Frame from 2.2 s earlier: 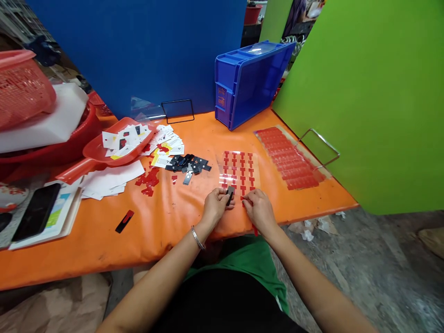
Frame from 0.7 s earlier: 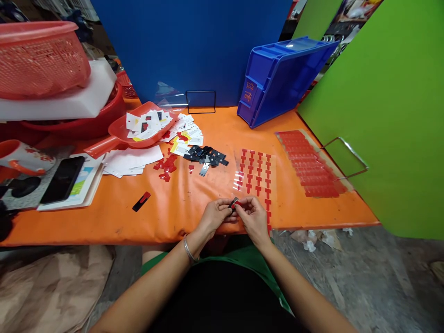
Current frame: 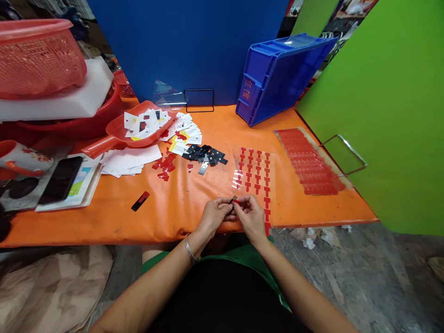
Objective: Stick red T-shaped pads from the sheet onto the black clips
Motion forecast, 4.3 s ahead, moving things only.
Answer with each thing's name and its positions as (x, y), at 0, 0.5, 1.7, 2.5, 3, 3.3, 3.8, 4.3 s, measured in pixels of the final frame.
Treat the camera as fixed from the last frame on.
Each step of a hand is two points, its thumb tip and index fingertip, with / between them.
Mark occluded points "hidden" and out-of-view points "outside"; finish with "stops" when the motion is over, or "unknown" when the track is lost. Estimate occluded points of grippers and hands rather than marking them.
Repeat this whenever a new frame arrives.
black clip: (232, 202) (232, 202) (233, 203) (139, 202) stops
red T-shaped pad: (235, 202) (234, 201) (235, 200) (143, 198) stops
black clip: (203, 167) (203, 167) (203, 167) (202, 169) (207, 176) (204, 196) (207, 200) (204, 201)
left hand: (234, 205)/(235, 201) (233, 204)/(234, 201) (227, 203)/(228, 199) (164, 202)/(167, 195) (192, 198)/(195, 198) (202, 196)/(204, 197) (203, 200)/(205, 199) (204, 202)/(205, 199)
right hand: (235, 201)/(239, 203) (239, 198)/(240, 200) (242, 193)/(240, 198) (200, 174)/(201, 170) (211, 173)/(211, 181) (212, 194)/(211, 200) (217, 207)/(208, 194) (214, 211)/(206, 197)

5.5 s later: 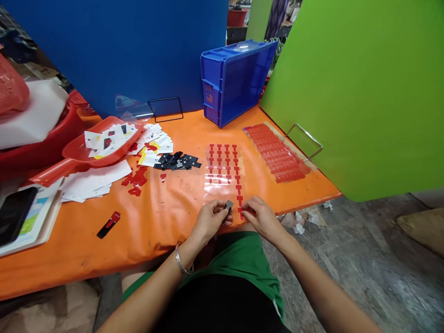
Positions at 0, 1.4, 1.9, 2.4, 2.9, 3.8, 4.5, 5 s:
black clip: (228, 207) (222, 210) (220, 212) (220, 211) (221, 210) (221, 212) (220, 216) (220, 219)
red T-shaped pad: (241, 212) (227, 214) (223, 214) (224, 212) (224, 211) (223, 209) (223, 212) (223, 215)
left hand: (232, 208)/(230, 207) (226, 221)/(227, 209) (225, 220)/(226, 210) (226, 219)/(227, 209) (226, 216)/(226, 210) (227, 212)/(227, 210) (226, 215)/(228, 212) (228, 218)/(227, 215)
right hand: (246, 209)/(244, 212) (225, 212)/(231, 211) (222, 212)/(228, 211) (222, 212)/(228, 211) (222, 211)/(227, 211) (225, 207)/(228, 210) (223, 209)/(229, 198) (223, 208)/(228, 215)

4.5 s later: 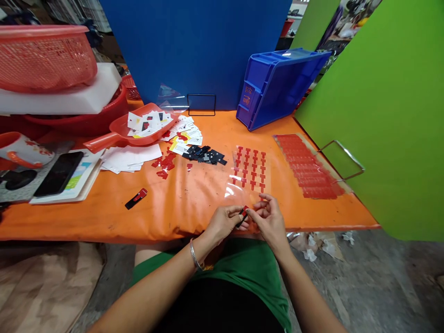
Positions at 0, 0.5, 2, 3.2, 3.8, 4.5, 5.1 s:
black clip: (243, 216) (243, 217) (135, 199) stops
red T-shaped pad: (246, 212) (246, 215) (140, 195) stops
black clip: hidden hidden (218, 162) (209, 194) (201, 200) (199, 199) (206, 207)
left hand: (251, 215)/(251, 213) (253, 218)/(250, 216) (183, 208)/(186, 204) (208, 199)/(209, 196) (199, 202)/(202, 199) (200, 202)/(201, 196) (212, 212)/(207, 208)
right hand: (247, 208)/(253, 199) (248, 207)/(250, 217) (221, 163)/(220, 164) (218, 201)/(213, 211) (213, 210)/(203, 195) (214, 205)/(208, 193) (250, 207)/(247, 210)

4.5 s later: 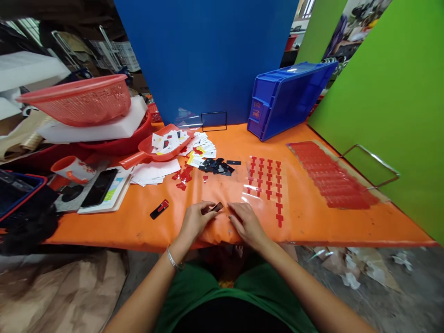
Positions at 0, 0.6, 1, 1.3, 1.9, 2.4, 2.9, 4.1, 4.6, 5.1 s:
black clip: (216, 209) (223, 216) (263, 212) (269, 207) (267, 206) (256, 217) stops
red T-shaped pad: (280, 220) (280, 220) (280, 220) (280, 215) (299, 212) (260, 222) (256, 220) stops
left hand: (217, 212)/(217, 206) (229, 221)/(225, 218) (269, 218)/(264, 213) (270, 212)/(271, 208) (268, 213)/(269, 207) (256, 225)/(259, 217) (258, 226)/(259, 218) (261, 221)/(258, 218) stops
right hand: (231, 215)/(224, 203) (268, 217)/(265, 220) (283, 217)/(281, 218) (281, 215)/(278, 216) (299, 211)/(301, 214) (261, 219)/(266, 219) (257, 218)/(262, 219) (257, 217)/(261, 219) (264, 215)/(263, 217) (260, 214)/(262, 217)

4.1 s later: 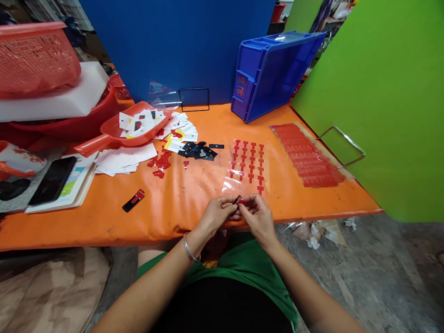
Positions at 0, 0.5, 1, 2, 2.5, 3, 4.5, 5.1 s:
black clip: (237, 201) (237, 202) (237, 203) (221, 195) (130, 201) stops
red T-shaped pad: (239, 203) (239, 202) (239, 201) (224, 192) (135, 196) stops
black clip: hidden hidden hidden hidden hidden (209, 159) (220, 201) (246, 186)
left hand: (243, 205)/(241, 202) (241, 204)/(242, 202) (243, 204)/(242, 203) (219, 198)/(220, 192) (130, 202)/(133, 192) (127, 203)/(127, 195) (227, 205)/(223, 204) (249, 187)/(249, 187)
right hand: (239, 202)/(243, 203) (246, 199)/(245, 201) (242, 198)/(244, 201) (244, 194)/(243, 203) (234, 203)/(238, 207) (212, 159)/(211, 161) (270, 191)/(267, 192) (264, 188)/(262, 188)

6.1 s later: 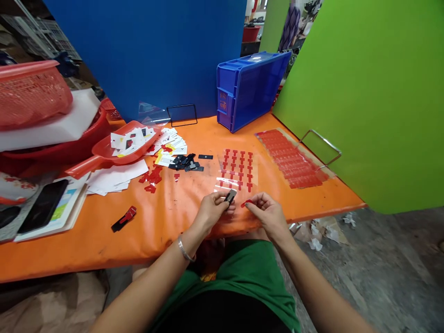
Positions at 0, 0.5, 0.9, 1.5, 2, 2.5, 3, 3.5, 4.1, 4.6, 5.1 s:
black clip: (230, 197) (223, 209) (221, 209) (221, 209) (223, 210) (223, 211) (223, 211) (176, 205) (127, 213) (123, 221) (123, 221)
red T-shaped pad: (246, 203) (227, 210) (224, 211) (224, 210) (225, 208) (225, 209) (225, 208) (180, 201) (150, 209) (128, 215) (128, 215)
left hand: (232, 203)/(232, 196) (224, 217)/(225, 209) (224, 217)/(225, 210) (226, 216)/(226, 210) (227, 211)/(227, 210) (226, 212)/(227, 211) (227, 212)/(227, 211) (172, 208)/(178, 201) (135, 214)/(137, 204) (174, 212)/(178, 208) (171, 214)/(177, 211)
right hand: (245, 202)/(251, 203) (222, 209)/(230, 209) (222, 210)/(228, 210) (222, 210)/(228, 210) (227, 207)/(228, 208) (227, 206)/(229, 208) (224, 206)/(227, 210) (226, 204)/(228, 209) (223, 205)/(226, 211) (200, 180)/(197, 183) (192, 168)/(192, 171)

